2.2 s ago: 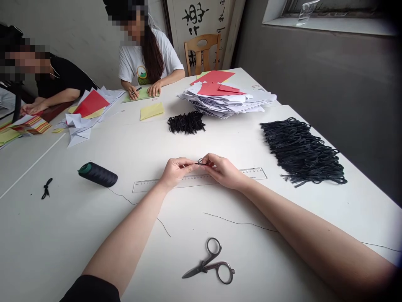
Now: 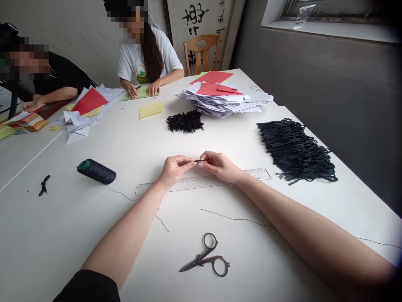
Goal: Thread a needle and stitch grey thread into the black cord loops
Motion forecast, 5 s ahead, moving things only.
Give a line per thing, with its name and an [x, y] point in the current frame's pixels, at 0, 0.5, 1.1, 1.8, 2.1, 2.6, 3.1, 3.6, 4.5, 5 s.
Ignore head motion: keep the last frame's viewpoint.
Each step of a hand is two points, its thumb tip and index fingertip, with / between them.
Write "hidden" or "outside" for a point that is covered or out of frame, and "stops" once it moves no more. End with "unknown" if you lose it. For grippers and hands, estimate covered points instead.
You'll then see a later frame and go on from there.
black cord loop: [199, 161] [196, 157] [192, 155] [194, 156] [197, 158] [198, 160] [200, 159] [195, 157] [197, 158] [199, 156]
left hand: [197, 164]/[197, 164] [194, 158]/[195, 161] [190, 153]/[190, 156] [194, 156]/[195, 157] [196, 158]/[198, 160] [195, 161]/[198, 163] [195, 161]/[199, 164] [193, 162]/[195, 166] [194, 159]/[194, 162] [193, 159]/[193, 163]
right hand: [198, 165]/[202, 166] [200, 155]/[203, 160] [195, 160]/[199, 166] [198, 157]/[198, 158] [200, 159]/[201, 161] [203, 163]/[203, 163] [203, 163]/[205, 164] [197, 159]/[200, 159] [199, 155]/[204, 160] [205, 150]/[208, 156]

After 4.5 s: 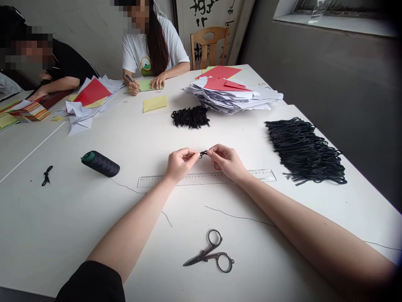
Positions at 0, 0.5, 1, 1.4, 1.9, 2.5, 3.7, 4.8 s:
black cord loop: [203, 154] [206, 152] [202, 163] [207, 156] [208, 155] [203, 157] [305, 125] [311, 123]
left hand: [201, 155]/[200, 158] [200, 155]/[199, 159] [200, 150]/[204, 152] [210, 162]/[207, 164] [210, 164]/[205, 166] [201, 150]/[203, 141] [214, 160]/[212, 160] [214, 161]/[212, 162]
right hand: [206, 150]/[210, 157] [212, 146]/[215, 152] [208, 151]/[213, 157] [208, 150]/[211, 155] [215, 143]/[217, 149] [210, 143]/[212, 147] [310, 116]/[312, 118] [324, 124]/[327, 126]

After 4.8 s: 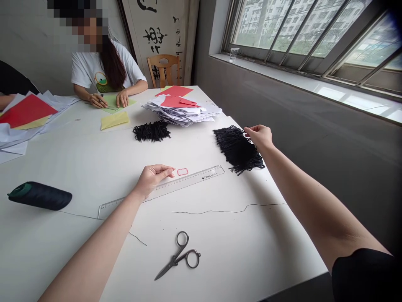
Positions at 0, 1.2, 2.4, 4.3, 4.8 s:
dark thread spool with green core: [41, 196] [41, 196] [41, 196] [21, 196] [10, 200]
left hand: [173, 170]/[174, 171] [173, 170]/[174, 171] [173, 170]/[174, 173] [32, 185]/[24, 185] [12, 189]/[14, 190]
right hand: [245, 131]/[247, 132] [237, 135]/[237, 132] [246, 129]/[248, 127] unknown

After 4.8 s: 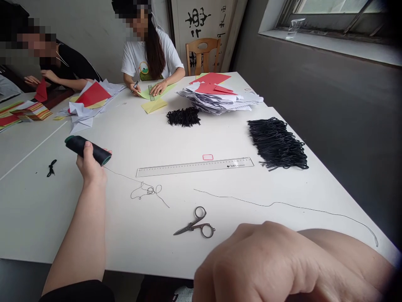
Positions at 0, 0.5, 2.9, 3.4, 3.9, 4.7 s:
dark thread spool with green core: [89, 150] [99, 148] [94, 156] stops
thread strand trailing from the spool: [148, 190] [148, 190] hidden [238, 222] [151, 182] [168, 188]
left hand: [89, 144]/[90, 145] [82, 138]/[97, 139] [107, 151]/[92, 150] [195, 182]/[202, 188] [83, 145]/[89, 140] [170, 171]/[168, 159]

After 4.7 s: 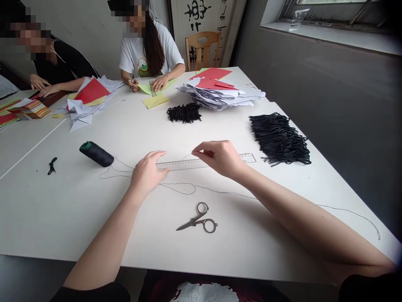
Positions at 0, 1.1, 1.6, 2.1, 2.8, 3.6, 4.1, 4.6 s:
loose length of grey thread: [327, 206] [327, 206] [327, 206] [327, 206] [327, 206] [327, 206] [278, 197] [327, 209]
sewing needle: hidden hidden [183, 158] [180, 153] [185, 163] [182, 157] [179, 153] [190, 144]
thread strand trailing from the spool: [170, 185] [130, 176] [131, 175] [129, 176] [131, 176] stops
left hand: [172, 167]/[169, 155] [180, 161]/[180, 164] [182, 161]/[182, 164] [179, 160]/[180, 160] [185, 166]/[186, 171] [186, 167]/[185, 156] [181, 159]/[181, 159] [193, 147]/[194, 148]
right hand: [195, 153]/[194, 155] [187, 175]/[177, 173] unknown

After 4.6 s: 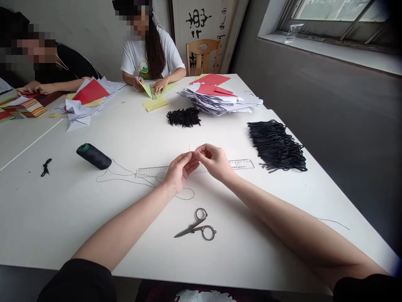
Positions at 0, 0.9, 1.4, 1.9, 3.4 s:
loose length of grey thread: [327, 220] [266, 191] [282, 191] stops
sewing needle: [190, 148] [189, 151] [193, 156] stops
left hand: [193, 152]/[194, 153] [191, 156]/[192, 160] [195, 161]/[197, 163] stops

